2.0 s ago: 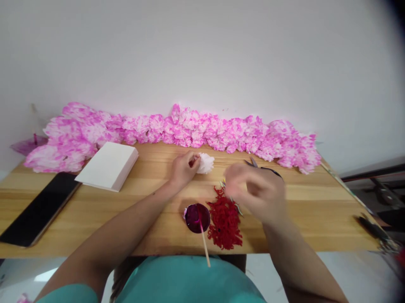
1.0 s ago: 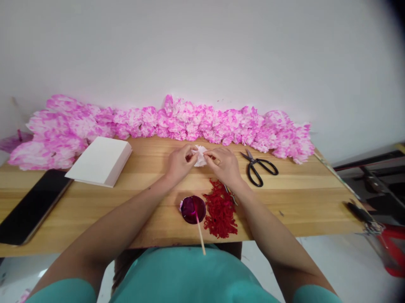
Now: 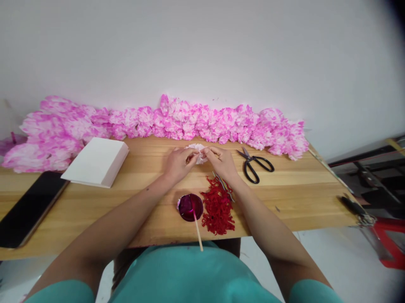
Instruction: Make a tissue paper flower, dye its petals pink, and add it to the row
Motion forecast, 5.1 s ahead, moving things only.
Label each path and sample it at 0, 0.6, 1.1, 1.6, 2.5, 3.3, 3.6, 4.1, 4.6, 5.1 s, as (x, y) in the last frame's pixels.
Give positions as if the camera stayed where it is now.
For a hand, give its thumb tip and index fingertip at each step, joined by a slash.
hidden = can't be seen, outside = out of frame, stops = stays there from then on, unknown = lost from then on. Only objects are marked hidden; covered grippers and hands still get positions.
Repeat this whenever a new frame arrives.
left hand: (197, 155)/(199, 156) (194, 155)/(196, 157) (193, 154)/(193, 155) (194, 156)/(194, 158) (193, 151)/(191, 156) (192, 150)/(191, 157) (194, 150)/(193, 150) (195, 151)/(195, 156) stops
right hand: (205, 150)/(200, 155) (201, 155)/(196, 154) (206, 151)/(202, 153) (203, 152)/(200, 148) (202, 151)/(199, 151) (208, 146)/(205, 148) (203, 151)/(199, 152) (203, 150)/(200, 148) (209, 145)/(207, 148) (207, 147)/(204, 149)

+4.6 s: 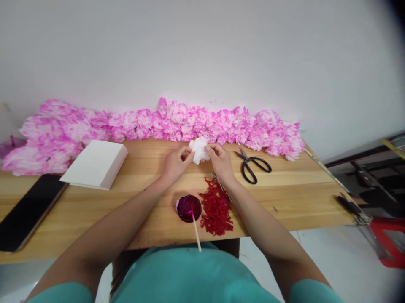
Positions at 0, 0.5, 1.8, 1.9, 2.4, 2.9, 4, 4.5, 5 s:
left hand: (193, 153)/(191, 155) (192, 150)/(191, 155) (194, 151)/(190, 159) (195, 152)/(192, 160) (194, 150)/(189, 162) (191, 146)/(188, 161) (191, 145)/(188, 161) (199, 153)/(192, 165) (196, 153)/(191, 161)

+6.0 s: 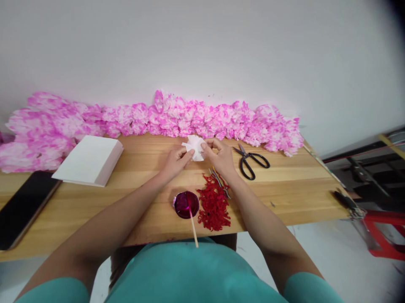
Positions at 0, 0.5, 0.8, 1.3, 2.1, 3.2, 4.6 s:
left hand: (197, 150)/(188, 163) (194, 149)/(187, 162) (195, 149)/(191, 158) (194, 150)/(190, 158) (187, 147)/(186, 156) (192, 149)/(189, 158) (199, 155)/(194, 164)
right hand: (202, 145)/(202, 147) (198, 150)/(196, 154) (215, 138)/(211, 146) (202, 145)/(202, 147) (197, 152)/(195, 154) (207, 145)/(205, 147) (204, 150)/(204, 156)

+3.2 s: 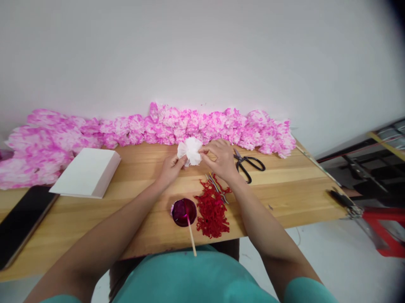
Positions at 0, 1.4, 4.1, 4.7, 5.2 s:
white tissue paper flower: (190, 151) (193, 160) (205, 156) (205, 150) (206, 149)
left hand: (188, 156)/(186, 165) (195, 162)/(191, 170) (176, 167)/(178, 167) (196, 178)/(196, 180) unknown
right hand: (202, 152)/(200, 154) (199, 156)/(200, 163) (205, 150)/(198, 148) (206, 149)/(201, 144) (206, 147)/(200, 141)

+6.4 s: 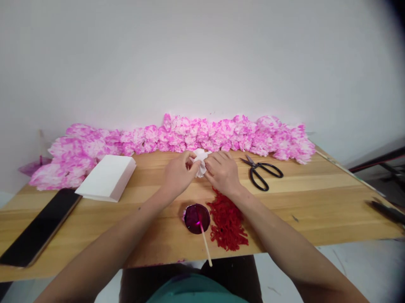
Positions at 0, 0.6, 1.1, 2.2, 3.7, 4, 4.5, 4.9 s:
white tissue paper flower: (201, 162) (193, 166) (198, 161) (198, 160) (196, 162) (197, 160) (203, 155) (211, 152)
left hand: (198, 162)/(196, 161) (196, 159)/(192, 162) (190, 157)/(188, 169) (187, 156)/(184, 162) (185, 151)/(183, 155) (196, 168)/(195, 164) (186, 172)/(184, 174) (197, 163)/(198, 167)
right hand: (202, 164)/(204, 167) (198, 166)/(199, 170) (204, 161)/(204, 164) (205, 160)/(204, 163) (203, 163)/(202, 166) (203, 162)/(202, 165) (210, 155)/(209, 156) (210, 154)/(210, 149)

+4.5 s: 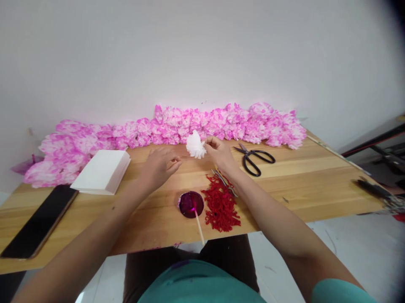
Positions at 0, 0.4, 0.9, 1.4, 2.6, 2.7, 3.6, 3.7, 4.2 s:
white tissue paper flower: (196, 145) (203, 141) (199, 145) (195, 148) (183, 145) (184, 145) (191, 152) (192, 152) (190, 149)
left hand: (179, 162)/(178, 165) (190, 153)/(192, 157) (198, 154)/(201, 155) (194, 155)/(194, 153) (183, 149)/(184, 145) (185, 150)/(186, 148) (188, 158)/(188, 157) stops
right hand: (202, 144)/(202, 146) (201, 143)/(201, 138) (198, 149)/(200, 143) (192, 151)/(192, 145) (203, 144)/(202, 141) (201, 148)/(198, 144) (201, 147)/(200, 150) (202, 146)/(201, 147) (191, 157)/(192, 150)

